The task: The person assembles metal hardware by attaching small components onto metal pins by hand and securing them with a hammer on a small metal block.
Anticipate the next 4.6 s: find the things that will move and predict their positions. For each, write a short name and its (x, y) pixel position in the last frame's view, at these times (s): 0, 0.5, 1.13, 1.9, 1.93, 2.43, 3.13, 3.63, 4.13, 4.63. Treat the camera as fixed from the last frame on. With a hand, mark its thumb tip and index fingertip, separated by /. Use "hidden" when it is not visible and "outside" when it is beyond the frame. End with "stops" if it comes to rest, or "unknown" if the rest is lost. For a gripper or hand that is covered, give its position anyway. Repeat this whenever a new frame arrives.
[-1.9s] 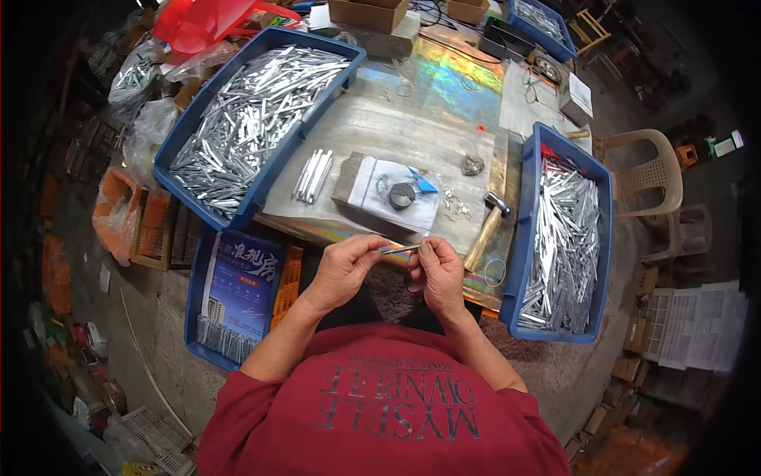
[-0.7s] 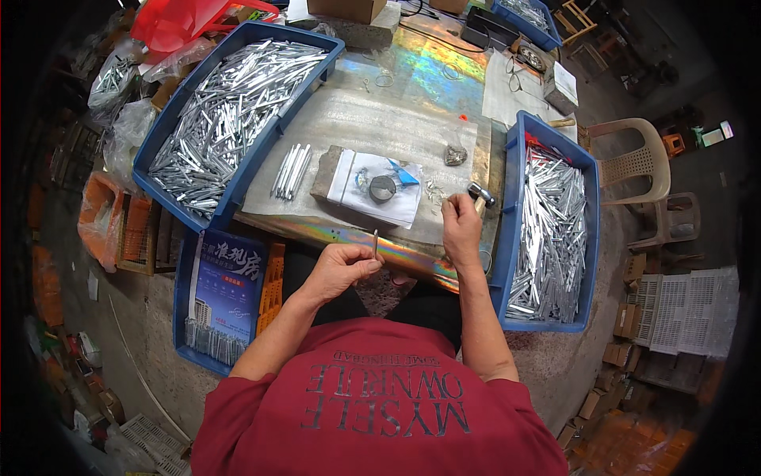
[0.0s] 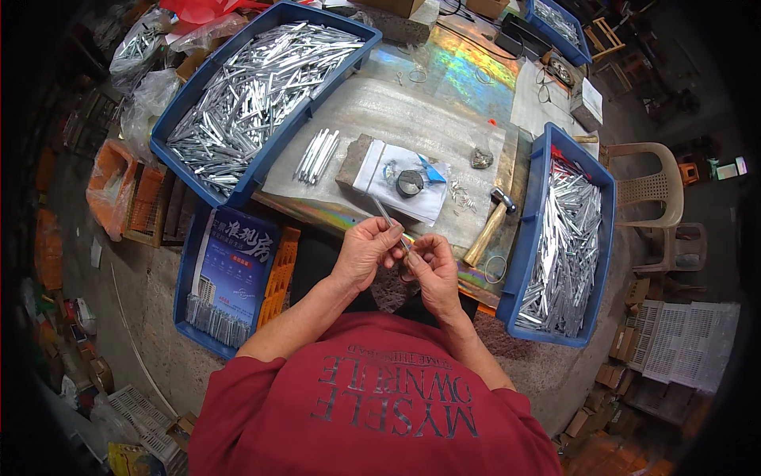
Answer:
slim silver metal pin: (391, 225) (388, 226) (392, 229) (386, 230) (386, 229) (386, 219) (390, 167) (417, 169) (415, 182) (412, 191)
left hand: (397, 226)/(399, 227) (395, 227)/(398, 231) (402, 236)/(402, 239) (392, 231)/(393, 233) (391, 230)/(393, 233) (395, 221)/(397, 225) (401, 170)/(399, 172) (414, 182)/(411, 177) (409, 178)/(409, 176) (415, 183)/(410, 178)
right hand: (411, 253)/(417, 242) (411, 255)/(419, 242) (415, 256)/(425, 245) (416, 251)/(416, 241) (415, 252)/(414, 243) (413, 242)/(407, 248) (428, 253)/(418, 253) (418, 174)/(423, 160) (411, 206)/(413, 189) (478, 233)/(496, 214)

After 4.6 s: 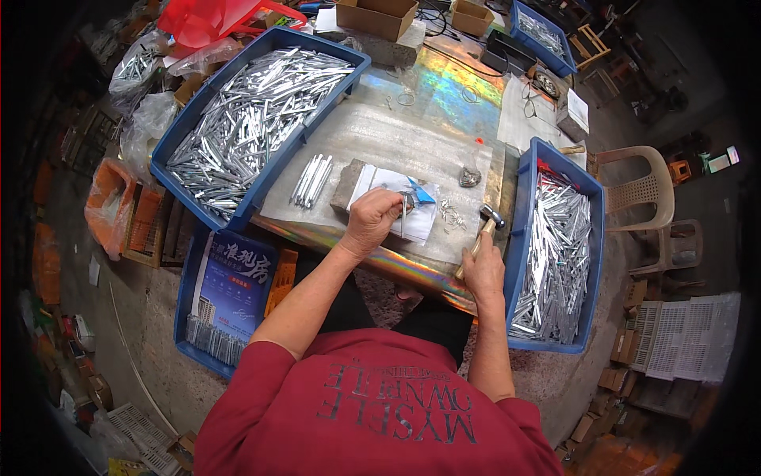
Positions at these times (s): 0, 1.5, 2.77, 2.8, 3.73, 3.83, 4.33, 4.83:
wooden-handled hammer: (482, 238) (506, 220) (486, 237) stops
slim silver metal pin: (404, 212) (407, 217) (387, 210) (387, 210) (414, 260) (403, 242) (306, 184) (306, 176)
left hand: (407, 204)/(402, 199) (407, 203)/(404, 203) (399, 206)/(397, 210) (400, 209)/(398, 213) (408, 261)/(405, 256) (393, 248)/(389, 243) (312, 186)/(305, 187) (303, 175)/(296, 176)
right hand: (470, 249)/(487, 230) (482, 260)/(496, 222) (449, 249)/(461, 230) (444, 251)/(455, 231) (428, 247)/(421, 250) (426, 248)/(421, 242) (430, 261)/(423, 253) (429, 263)/(422, 258)

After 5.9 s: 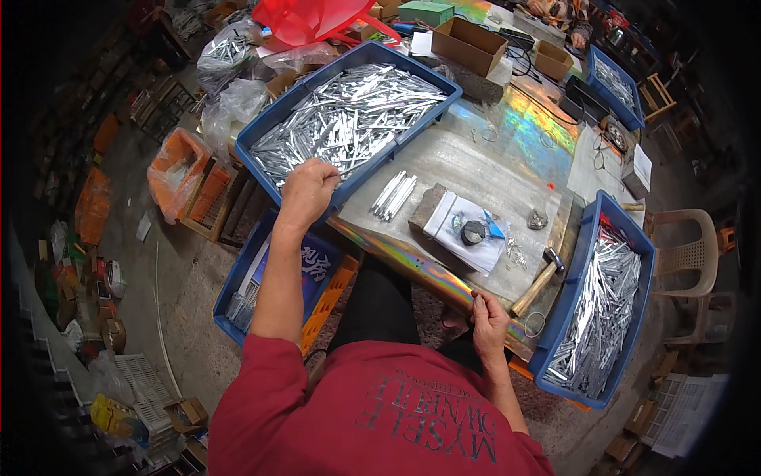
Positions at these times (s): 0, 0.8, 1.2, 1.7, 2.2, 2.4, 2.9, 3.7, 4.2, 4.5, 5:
slim silver metal pin: (335, 175) (454, 283) (450, 281) (439, 266) (441, 267) (449, 268) (471, 276) (463, 274) (459, 273) (456, 273) (450, 266)
left hand: (337, 177)/(336, 175) (450, 285)/(449, 277) (462, 289)/(464, 290) (452, 276)/(454, 280) (455, 279)/(456, 282) (460, 280)/(462, 282) (474, 286)/(476, 286) (470, 287)/(470, 289) (469, 285)/(470, 287) (466, 283)/(467, 285) (459, 270)/(460, 272)
right hand: (478, 298)/(473, 293) (475, 290)/(467, 299) (473, 294)/(468, 296) (509, 263)/(512, 263) (515, 263)/(517, 265) (512, 270)/(509, 276) (486, 284)/(484, 294) (476, 286)/(472, 296) stops

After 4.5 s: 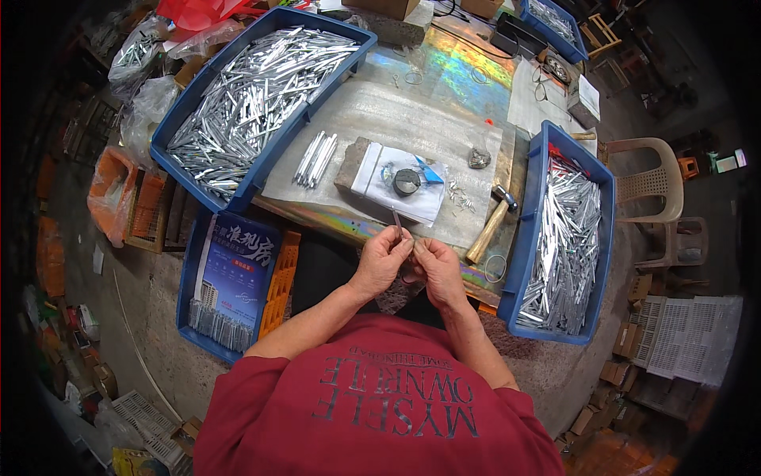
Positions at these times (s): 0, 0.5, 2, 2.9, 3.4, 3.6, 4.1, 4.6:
slim silver metal pin: (400, 230) (391, 223) (396, 227) (386, 164) (388, 166) (388, 166) (414, 172) (409, 187)
left hand: (413, 239)/(414, 240) (401, 227)/(403, 228) (406, 234)/(409, 235) (398, 169)/(398, 169) unknown
right hand: (417, 242)/(415, 253) (422, 245)/(417, 254) (420, 248)/(416, 257) (433, 250)/(419, 253) (434, 251)/(420, 255) (433, 251)/(420, 255) (427, 172)/(431, 156) (411, 203)/(413, 187)

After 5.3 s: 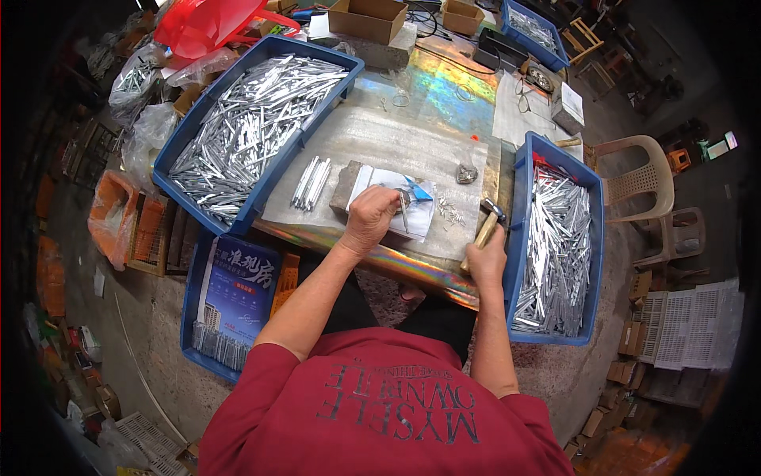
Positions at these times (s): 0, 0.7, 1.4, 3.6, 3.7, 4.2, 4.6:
wooden-handled hammer: (483, 236) (464, 203) (445, 231) (483, 230) stops
slim silver metal pin: (401, 209) (403, 212) (407, 219) (411, 261) (407, 257) (306, 182) (307, 176)
right hand: (474, 244)/(488, 227) (466, 245)/(478, 204) (452, 251)/(456, 215) (423, 251)/(427, 260) (422, 247)/(420, 257) (433, 253)/(423, 249) (431, 256)/(421, 255)

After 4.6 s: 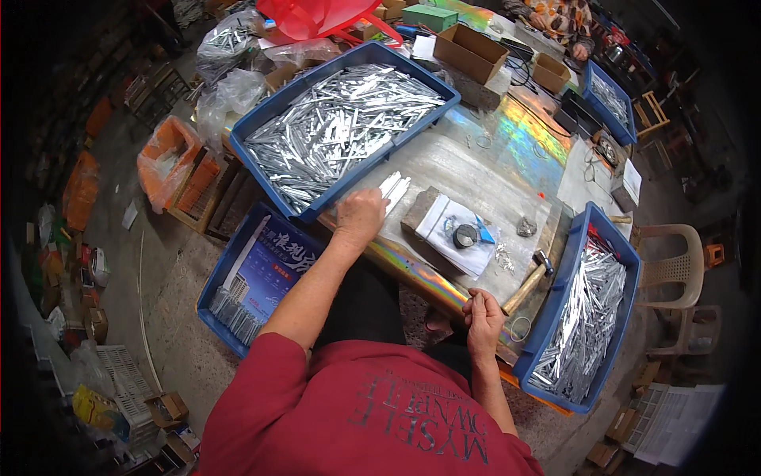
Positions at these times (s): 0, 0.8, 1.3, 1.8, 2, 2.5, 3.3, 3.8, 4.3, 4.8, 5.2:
slim silver metal pin: hidden hidden (398, 222) (442, 274) (441, 275) (432, 264) stops
left hand: (386, 200)/(377, 200) (320, 155)/(319, 148) (383, 199)/(386, 199) (442, 267)/(446, 264) (452, 289)/(453, 288) (444, 277)/(446, 279) (444, 276)/(447, 281) (447, 276)/(449, 281) (448, 279)/(449, 282) (450, 280)/(452, 284) (444, 273)/(445, 280)
right hand: (480, 294)/(470, 291) (475, 300)/(465, 298) (465, 297)/(457, 296) (457, 294)/(445, 302) (452, 300)/(446, 305) (494, 270)/(497, 271) (461, 300)/(462, 288) (457, 297)/(462, 285) (454, 299)/(462, 286) (460, 296)/(469, 287) (456, 296)/(450, 298)

